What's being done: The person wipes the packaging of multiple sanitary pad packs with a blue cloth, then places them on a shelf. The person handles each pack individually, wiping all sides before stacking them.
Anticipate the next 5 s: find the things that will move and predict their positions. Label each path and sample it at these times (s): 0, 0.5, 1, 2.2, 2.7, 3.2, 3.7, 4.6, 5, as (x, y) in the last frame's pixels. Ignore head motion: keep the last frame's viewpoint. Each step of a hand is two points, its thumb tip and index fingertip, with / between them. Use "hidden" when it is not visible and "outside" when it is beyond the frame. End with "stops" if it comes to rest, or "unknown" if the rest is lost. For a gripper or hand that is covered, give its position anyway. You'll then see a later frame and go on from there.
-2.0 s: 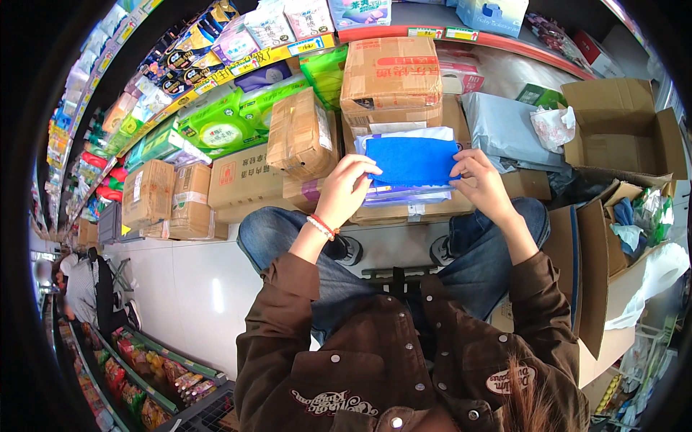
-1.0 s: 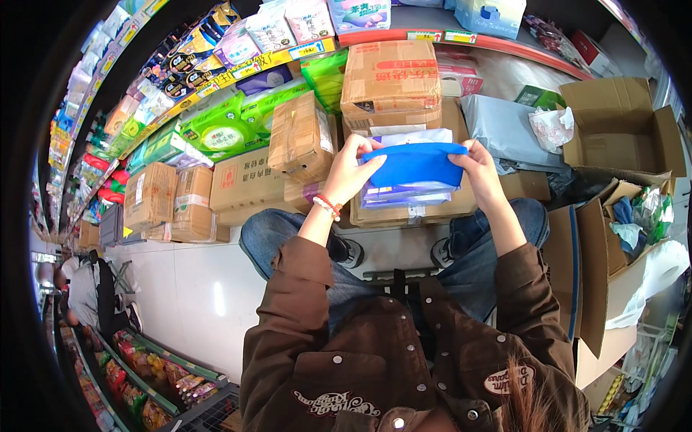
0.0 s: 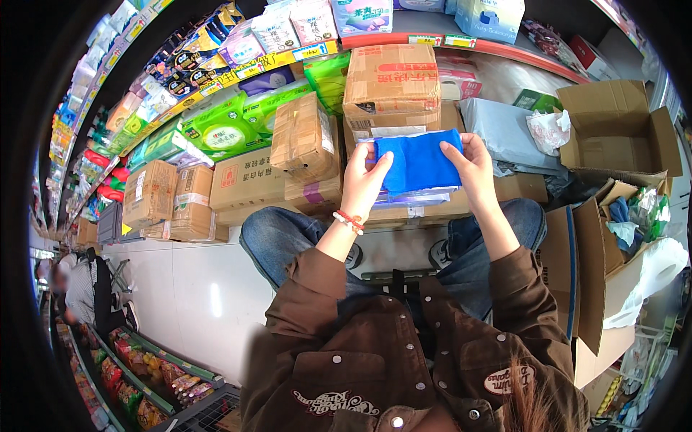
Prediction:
blue cloth: (418, 161) (423, 162) (438, 166) (435, 163) (407, 206) (418, 211) (450, 152) (417, 142) (417, 169)
left hand: (390, 153)/(385, 150) (398, 147)/(414, 150) (366, 155)/(375, 154) (396, 184)/(396, 175) (399, 188)/(417, 185) (403, 211)/(415, 192) (369, 177)/(364, 163) (386, 188)/(377, 159) (388, 194)/(377, 163)
right hand: (442, 143)/(450, 139) (416, 161)/(425, 148) (449, 159)/(443, 155) (454, 137)/(446, 136) (401, 259)/(393, 249) (420, 196)/(422, 175) (443, 152)/(454, 145) (410, 166)/(405, 142) (424, 192)/(412, 179)

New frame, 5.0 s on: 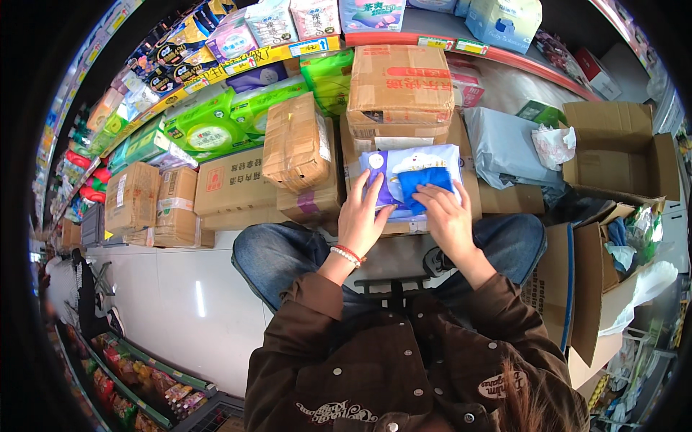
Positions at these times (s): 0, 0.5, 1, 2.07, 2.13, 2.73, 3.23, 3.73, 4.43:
blue cloth: (424, 185) (460, 194) (436, 207) (458, 159) (461, 152) (459, 15) (457, 10) (508, 20) (445, 131)
purple sanitary pad pack: hidden outside outside outside outside outside outside outside (426, 207)
left hand: (391, 208)/(380, 176) (398, 207)/(391, 186) (419, 212)/(433, 211) (424, 178)/(442, 159) (413, 161)/(438, 154) (362, 142)/(386, 157) (365, 142)/(386, 157) (346, 129)/(365, 136) (396, 200)/(385, 182)
right hand: (431, 209)/(419, 196) (450, 206)/(466, 198) (432, 229)/(444, 208) (464, 180)/(468, 166) (477, 159)/(477, 146) outside outside outside (441, 150)/(454, 103)

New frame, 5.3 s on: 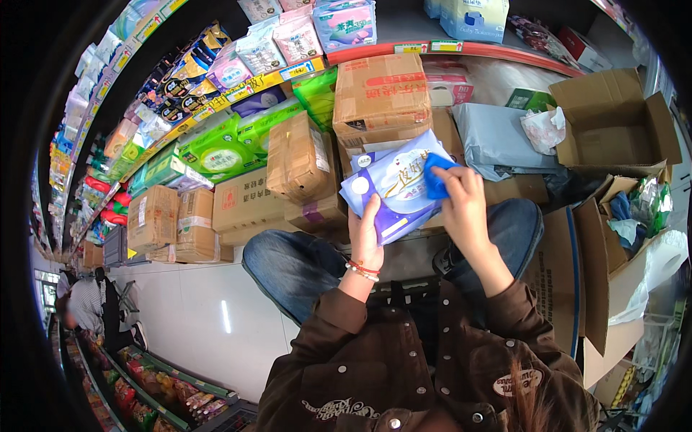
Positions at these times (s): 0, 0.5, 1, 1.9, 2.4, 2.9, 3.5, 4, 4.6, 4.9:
blue cloth: (437, 175) (433, 209) (435, 253) (509, 199) (479, 225) (400, 235) (383, 264) (419, 188) (394, 208) (435, 178)
purple sanitary pad pack: (398, 187) (415, 182) (413, 177) (433, 242) (430, 249) (368, 263) (392, 254) (384, 263) (382, 272) (366, 256)
left hand: (375, 197)/(369, 185) (374, 202)/(395, 193) (386, 211)/(353, 187) (383, 261)/(350, 217) (384, 245)/(354, 209) (362, 253)/(383, 230) (345, 262)/(381, 243) (338, 266)/(379, 234) (341, 258)/(374, 224) (325, 262)/(356, 226)
right hand: (448, 200)/(435, 176) (429, 232)/(419, 211) (445, 260)/(441, 245) (498, 202)/(496, 181) (451, 238)/(440, 216) (422, 251)/(408, 224) (392, 289)/(376, 268) (437, 208)/(421, 180) (428, 220)/(393, 202) (450, 192)/(427, 170)

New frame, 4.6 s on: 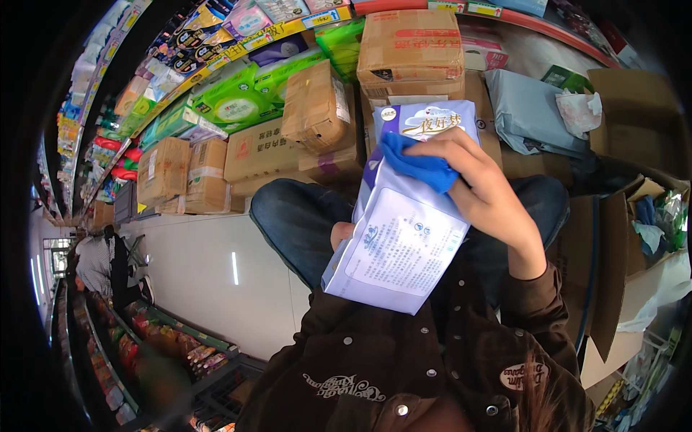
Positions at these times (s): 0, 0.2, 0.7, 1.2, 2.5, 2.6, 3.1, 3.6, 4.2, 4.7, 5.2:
blue cloth: (417, 163) (466, 136) (360, 248) (415, 255) (448, 187) (441, 156) (393, 261) (445, 198) (488, 256) (465, 264) hidden
purple sanitary pad pack: (398, 232) (386, 212) (379, 186) (347, 185) (334, 197) (343, 199) (344, 219) (372, 207) (366, 176) (392, 169) (426, 156)
left hand: (354, 214)/(393, 180) (337, 216)/(374, 181) (341, 215)/(381, 196) (302, 196)/(328, 164) (324, 193)/(355, 172) (335, 194)/(368, 174) (311, 198)/(340, 172) (326, 203)/(355, 175) (367, 197)/(374, 162) (343, 213)/(369, 157) (319, 189)/(343, 135)
right hand: (454, 181)/(417, 156) (480, 154)/(459, 125) (379, 280)/(350, 280) (434, 275)/(414, 274) (445, 205)/(434, 181) (451, 171)/(445, 141) (406, 271)/(393, 267) (451, 214)/(448, 183) (505, 241)/(479, 215) (474, 218)/(476, 220) (515, 194)/(520, 178)

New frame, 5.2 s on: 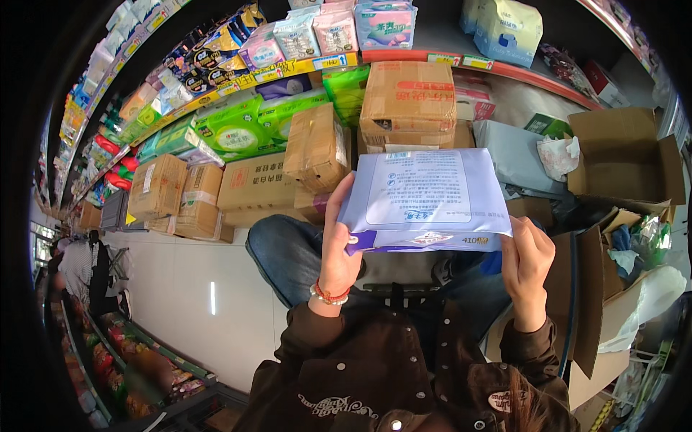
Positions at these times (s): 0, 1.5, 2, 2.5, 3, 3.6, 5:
blue cloth: hidden (525, 44) (518, 46) (484, 38) (483, 42) (497, 198) hidden
purple sanitary pad pack: (424, 201) (476, 24) (468, 33) (449, 32) (446, 31) (461, 34) (461, 34)
purple sanitary pad pack: (421, 178) (421, 178) (421, 178) (421, 178) (421, 178) (419, 184) (423, 142)
left hand: (329, 223)/(350, 177) (334, 129)/(355, 133) (342, 135)/(361, 144) (342, 134)/(360, 143) (348, 135)/(361, 143) (384, 178)/(366, 192) (411, 185)/(401, 136)
right hand: (500, 234)/(504, 220) (511, 9)/(509, 11) (498, 17)/(501, 19) (456, 30)/(449, 6) (457, 35)/(450, 10) (464, 182)/(473, 166) (445, 167)/(438, 134)

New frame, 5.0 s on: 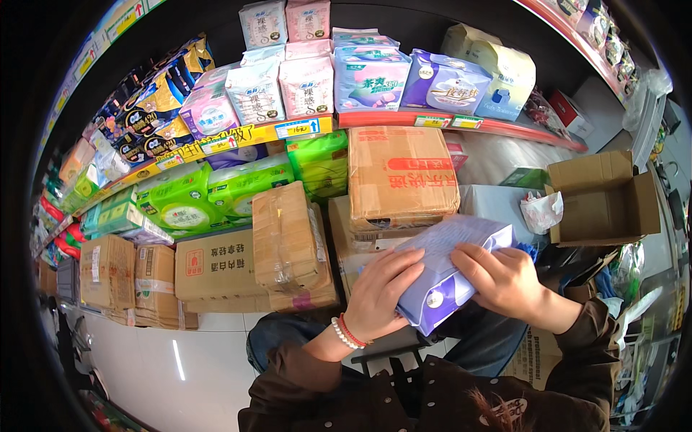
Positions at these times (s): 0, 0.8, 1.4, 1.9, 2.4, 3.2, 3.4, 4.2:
blue cloth: hidden (532, 48) (472, 57) (478, 54) (483, 143) (459, 310) (468, 316) (482, 331)
purple sanitary pad pack: (449, 270) (449, 26) (429, 44) (433, 50) stops
purple sanitary pad pack: (417, 285) (417, 285) (417, 285) (417, 285) (417, 285) (405, 286) (417, 290) (432, 288)
left hand: (427, 306)/(423, 265) (396, 266)/(396, 238) (396, 271)/(402, 247) (399, 275)/(407, 250) (390, 264)/(396, 250) (379, 279)/(352, 265) (392, 281)/(376, 268) (406, 285)/(391, 246)
right hand: (465, 285)/(461, 254) (474, 32)/(462, 9) (452, 53)/(435, 30) (460, 48)/(446, 41) (461, 40)/(450, 38) (437, 280)/(439, 281) (448, 285)/(450, 280) (460, 307)/(467, 265)

